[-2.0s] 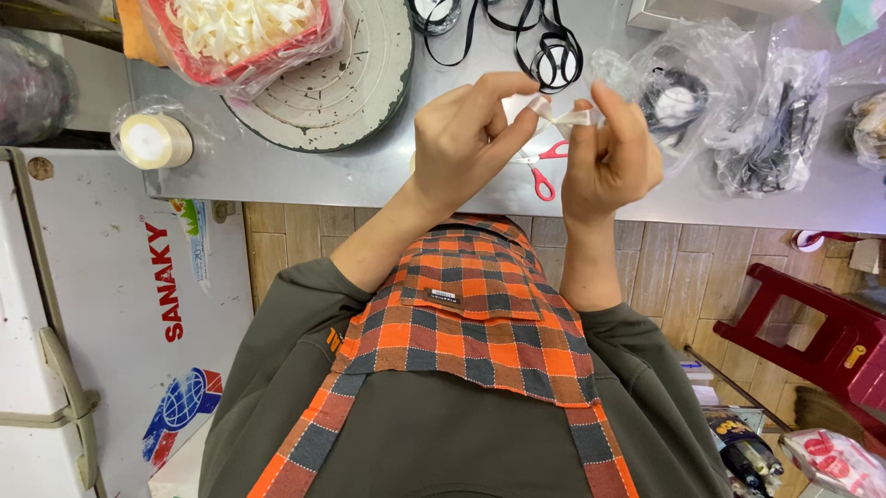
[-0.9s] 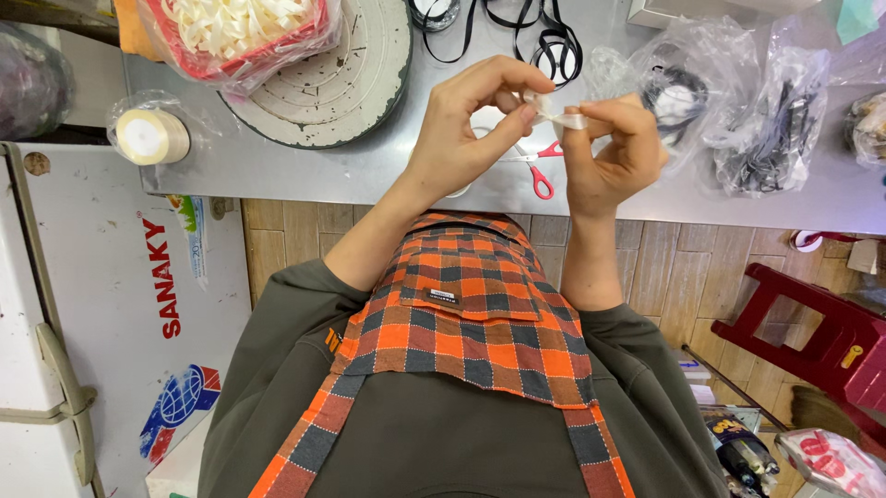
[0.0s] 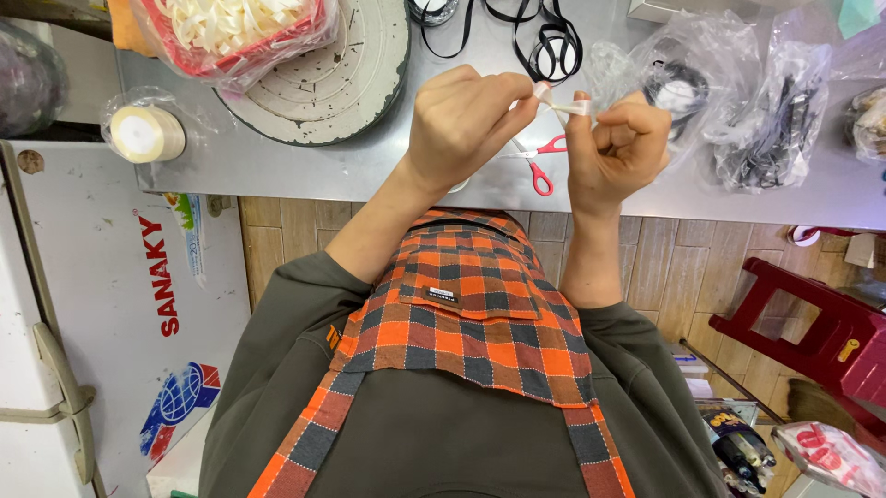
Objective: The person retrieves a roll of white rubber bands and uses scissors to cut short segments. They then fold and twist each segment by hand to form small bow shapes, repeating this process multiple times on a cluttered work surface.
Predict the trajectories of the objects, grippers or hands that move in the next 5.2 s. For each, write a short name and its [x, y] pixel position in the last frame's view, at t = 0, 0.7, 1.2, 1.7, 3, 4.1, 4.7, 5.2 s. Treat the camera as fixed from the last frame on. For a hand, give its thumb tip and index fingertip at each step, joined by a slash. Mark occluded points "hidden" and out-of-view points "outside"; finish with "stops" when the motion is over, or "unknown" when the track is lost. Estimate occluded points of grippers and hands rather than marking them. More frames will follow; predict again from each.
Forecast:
red-handled scissors: [536, 158] [536, 158] [536, 158] [536, 158] [503, 162] [571, 149] [453, 162] [453, 162]
white ribbon bow: [556, 102] [545, 120] [562, 103] [537, 63] [498, 63] hidden hidden hidden
white ribbon bow: hidden hidden hidden hidden hidden [460, 125] [584, 73] [525, 116]
left hand: [533, 93]/[522, 93] [536, 110]/[528, 55] [536, 122]/[530, 60] [526, 108]/[498, 80] [489, 136]/[509, 81] [461, 105]/[452, 42] [533, 99]/[532, 113] [516, 119]/[498, 122]
right hand: [580, 95]/[608, 119] [550, 132]/[560, 108] [558, 109]/[574, 99] [560, 103]/[567, 75] [532, 203]/[518, 153] [573, 148]/[591, 133] [604, 58]/[601, 76] [538, 122]/[534, 121]

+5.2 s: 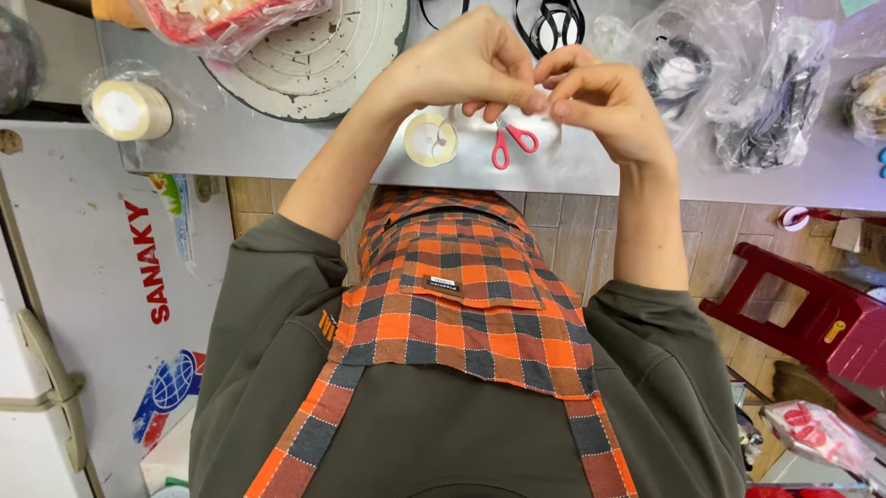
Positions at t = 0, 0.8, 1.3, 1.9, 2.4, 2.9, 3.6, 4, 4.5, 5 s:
white ribbon bow: [547, 105] [637, 80] [595, 73] [575, 76] [572, 93] [577, 106] [564, 117] [559, 108] [558, 109] [578, 92]
left hand: [540, 108]/[519, 110] [548, 94]/[540, 100] [567, 81]/[581, 70] [546, 95]/[562, 73] [547, 117]/[573, 97] [553, 130]/[579, 112] [535, 137]/[564, 106] [534, 128]/[567, 87] [540, 101]/[541, 62] [557, 99]/[558, 68]
right hand: [559, 111]/[554, 111] [742, 64]/[698, 73] [631, 88]/[626, 78] [582, 86]/[588, 66] [579, 76]/[572, 77] [575, 88]/[571, 87] [561, 112]/[556, 108] [575, 111]/[552, 93] [599, 99]/[573, 101] [575, 85]/[604, 91]

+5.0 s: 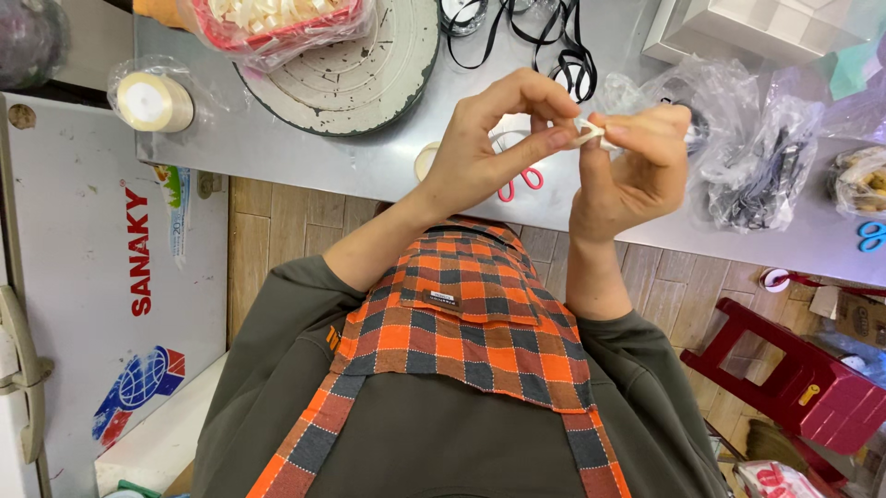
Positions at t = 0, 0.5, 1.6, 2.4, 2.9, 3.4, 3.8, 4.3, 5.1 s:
white ribbon bow: [587, 131] [569, 111] [572, 107] [605, 103] [562, 118] [559, 118] [554, 119] [553, 126] [558, 120]
left hand: [568, 136]/[572, 109] [527, 89]/[524, 92] [555, 124]/[550, 67] [562, 124]/[589, 92] [554, 111]/[565, 90] [538, 110]/[548, 96] [531, 116]/[546, 95] [527, 112]/[530, 102] [525, 122]/[528, 73]
right hand: [584, 125]/[610, 133] [614, 122]/[629, 118] [563, 118]/[571, 109] [586, 118]/[594, 120] [568, 120]/[576, 131] [564, 124]/[578, 103] [567, 106]/[576, 101] [582, 108]/[592, 111] [583, 103]/[618, 109]

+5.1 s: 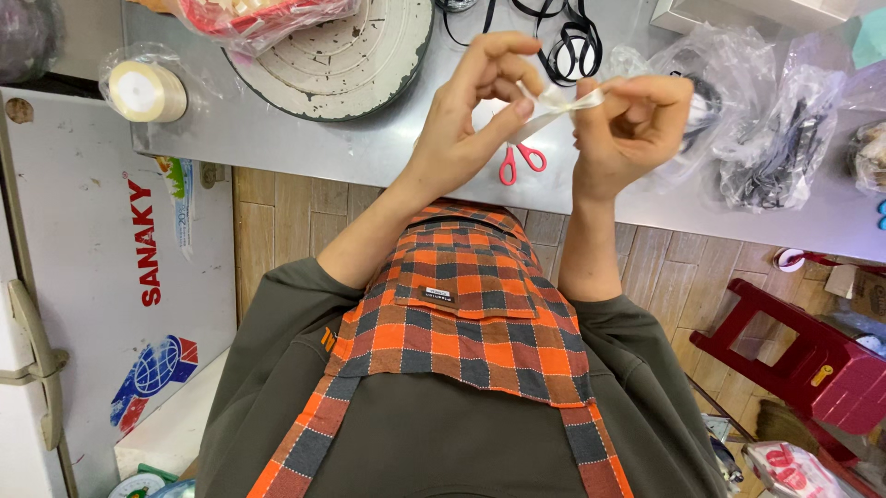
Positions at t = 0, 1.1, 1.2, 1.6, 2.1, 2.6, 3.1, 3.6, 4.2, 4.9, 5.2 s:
red-handled scissors: [515, 154] [515, 154] [515, 154] [515, 154] [515, 154] [515, 154] [515, 154] [509, 151] [536, 146] [542, 148] [555, 150]
white ribbon bow: [561, 104] [557, 102] [558, 101] [563, 103] [563, 98] [539, 110] [555, 76] [524, 29] [527, 48] hidden hidden
left hand: [525, 107]/[527, 55] [532, 90]/[523, 87] [530, 87]/[513, 96] [543, 97]/[541, 61] [534, 86]/[514, 61] [524, 89]/[517, 45] [531, 119]/[529, 74] [515, 78]/[519, 63] [506, 117]/[527, 74] [429, 60]/[430, 28] unknown
right hand: [587, 85]/[625, 91] [578, 93]/[601, 112] [583, 94]/[596, 131] [586, 95]/[608, 137] [590, 96]/[603, 141] [548, 125]/[557, 100] [560, 87]/[574, 76] [511, 171]/[526, 149] [536, 184]/[524, 134] [548, 161]/[550, 134] [566, 165]/[565, 138]

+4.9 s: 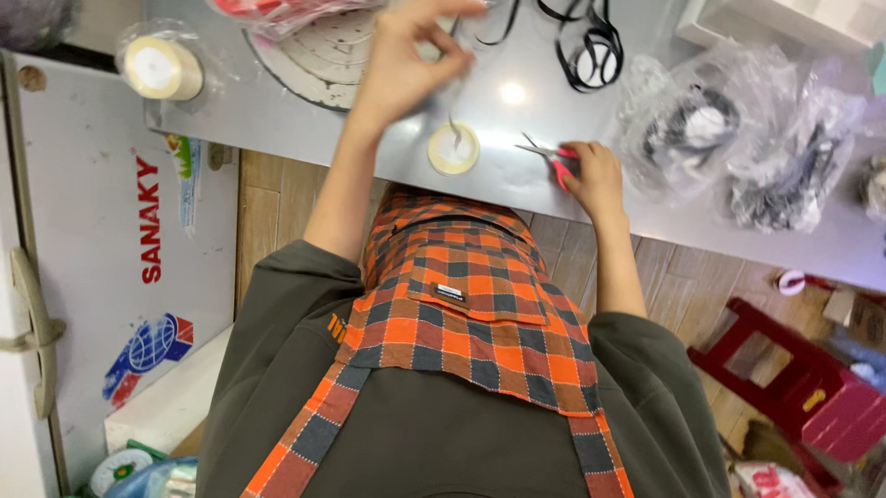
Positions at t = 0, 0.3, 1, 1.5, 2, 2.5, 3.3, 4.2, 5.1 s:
white ribbon bow: hidden hidden [591, 63] [557, 117] [573, 136] [620, 132] [610, 111] [590, 130] [614, 144]
right hand: [560, 170]/[565, 144] [577, 176]/[579, 149] [572, 79]/[568, 88] [564, 123]/[566, 117] [591, 139]/[583, 138] [698, 146]/[677, 144] [626, 110]/[617, 106] [599, 141]/[586, 123] [611, 143]/[639, 135]

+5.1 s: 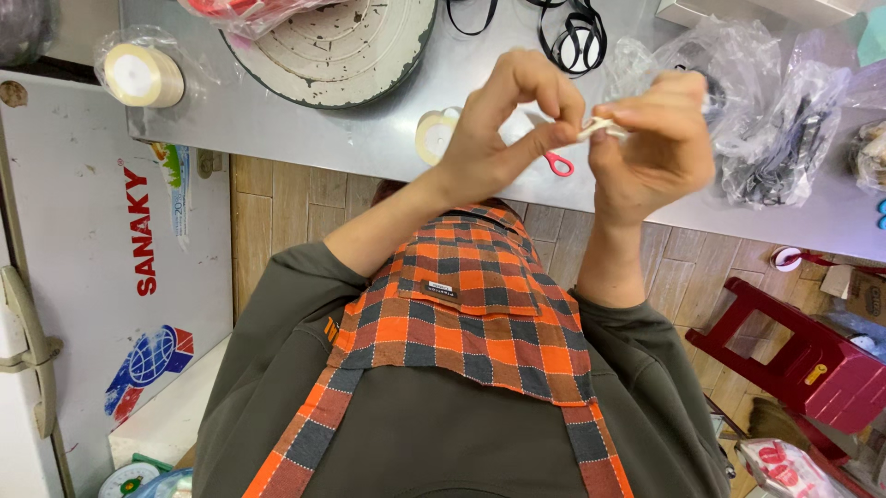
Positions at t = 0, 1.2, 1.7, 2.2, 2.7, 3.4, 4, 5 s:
white ribbon bow: [595, 127] [591, 107] [585, 103] [624, 99] [580, 116] [570, 106] [564, 117] [577, 109]
left hand: [578, 132]/[556, 104] [578, 130]/[558, 56] [570, 121]/[556, 44] [575, 137]/[603, 66] [573, 98]/[583, 77] [567, 86]/[570, 75] [562, 93]/[568, 81] [567, 91]/[575, 76]
right hand: [592, 126]/[621, 116] [621, 133]/[645, 80] [576, 113]/[588, 103] [622, 111]/[630, 117] [573, 117]/[591, 124] [573, 116]/[583, 106] [584, 117]/[587, 103] [587, 101]/[592, 94]

